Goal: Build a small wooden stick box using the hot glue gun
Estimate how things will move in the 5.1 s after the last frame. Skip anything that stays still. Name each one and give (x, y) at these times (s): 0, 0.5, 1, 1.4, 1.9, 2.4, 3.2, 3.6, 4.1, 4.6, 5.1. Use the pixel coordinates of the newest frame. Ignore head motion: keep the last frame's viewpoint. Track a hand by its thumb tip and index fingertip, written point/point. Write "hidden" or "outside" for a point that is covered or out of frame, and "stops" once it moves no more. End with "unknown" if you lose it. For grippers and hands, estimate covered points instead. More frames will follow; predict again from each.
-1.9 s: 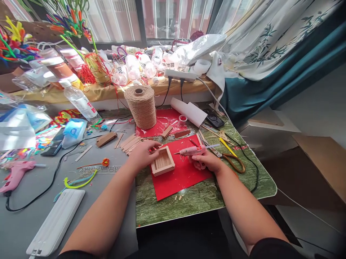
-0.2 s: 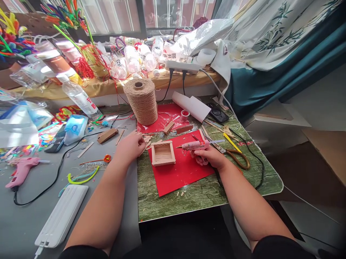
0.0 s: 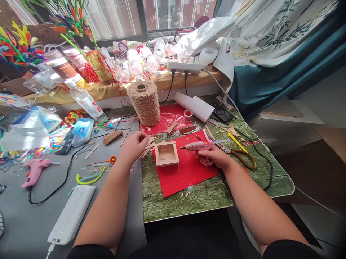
pink hot glue gun: (198, 146) (198, 146) (198, 146) (198, 146) (194, 146) (193, 146) (193, 146) (192, 146) (193, 146) (195, 149) (193, 156)
flat wooden craft stick: (149, 142) (167, 156) (167, 154) (168, 153) (167, 155) (172, 156) stops
left hand: (149, 139)/(148, 138) (167, 147)/(167, 147) (170, 167)/(172, 143) (171, 163)/(171, 143) (167, 165)/(171, 143) (172, 166)/(173, 142) stops
right hand: (196, 153)/(195, 156) (196, 153)/(195, 155) (197, 153)/(195, 154) (197, 153)/(196, 155) (190, 153)/(189, 153) (190, 152)/(186, 152) (188, 152)/(188, 156) (188, 152)/(192, 160) (189, 153)/(191, 158) (192, 157)/(189, 158) (192, 165)/(188, 164)

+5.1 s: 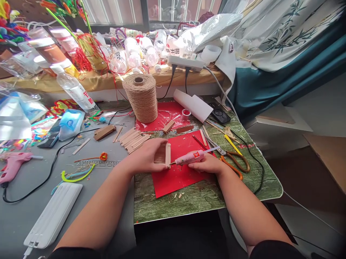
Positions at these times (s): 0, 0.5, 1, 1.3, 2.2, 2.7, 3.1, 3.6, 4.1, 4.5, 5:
right hand: (189, 167)/(184, 165) (188, 167)/(184, 167) (188, 166)/(186, 167) (188, 167)/(183, 164) (190, 166)/(185, 162) (190, 164)/(194, 167) (190, 164)/(189, 165) (189, 164)/(193, 166) stops

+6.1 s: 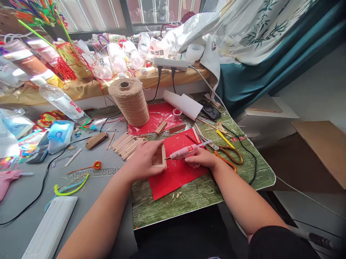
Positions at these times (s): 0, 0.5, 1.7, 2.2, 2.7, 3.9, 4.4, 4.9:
small wooden stick box: (156, 158) (155, 157) (152, 162) (152, 168) (155, 159) stops
flat wooden craft stick: (164, 157) (164, 156) (160, 167) (161, 171) (157, 168) stops
flat wooden craft stick: hidden hidden hidden hidden hidden hidden (129, 143) (152, 149)
left hand: (165, 167)/(167, 141) (157, 171)/(158, 140) (149, 156)/(148, 144) (151, 156)/(149, 156) (143, 145)/(143, 144) (129, 144)/(131, 146) (129, 142)/(131, 145) (152, 155)/(152, 152)

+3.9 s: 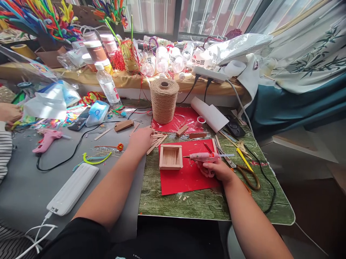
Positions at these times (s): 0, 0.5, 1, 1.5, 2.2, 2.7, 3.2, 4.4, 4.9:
flat wooden craft stick: hidden (153, 135) (175, 146) (172, 158) (175, 158) (174, 160) (179, 159) stops
left hand: (153, 136)/(153, 138) (154, 134)/(154, 137) (174, 151)/(174, 149) (168, 163)/(170, 161) (170, 160)/(170, 162) (169, 150)/(171, 143) (167, 153)/(166, 146) (177, 169)/(179, 149) (181, 170)/(180, 150)
right hand: (201, 165)/(192, 158) (202, 165)/(193, 158) (203, 164)/(197, 161) (204, 164)/(200, 163) (205, 163)/(201, 162) (206, 163)/(202, 162) (210, 160)/(202, 159) (198, 160)/(197, 159) (198, 160)/(197, 160)

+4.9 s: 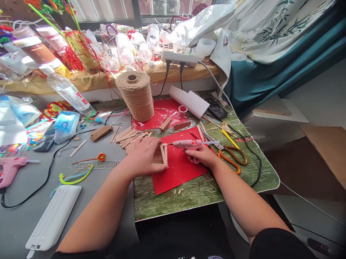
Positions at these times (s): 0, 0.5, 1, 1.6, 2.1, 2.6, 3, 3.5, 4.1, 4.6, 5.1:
pink hot glue gun: (188, 145) (188, 146) (187, 146) (186, 146) (186, 146) (186, 146) (185, 147) (187, 154) stops
right hand: (185, 152)/(184, 152) (183, 153)/(177, 145) (182, 153)/(176, 146) (182, 153)/(176, 147) (182, 154)/(174, 148) (182, 154)/(174, 147) (181, 155)/(173, 147) (185, 164)/(179, 158) (186, 167)/(180, 164) stops

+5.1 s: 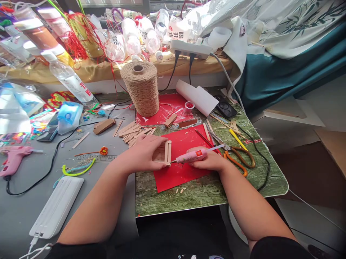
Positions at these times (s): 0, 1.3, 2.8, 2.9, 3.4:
pink hot glue gun: (191, 155) (196, 147) stops
right hand: (191, 165)/(187, 162) (193, 156)/(182, 149) (192, 154)/(189, 155) stops

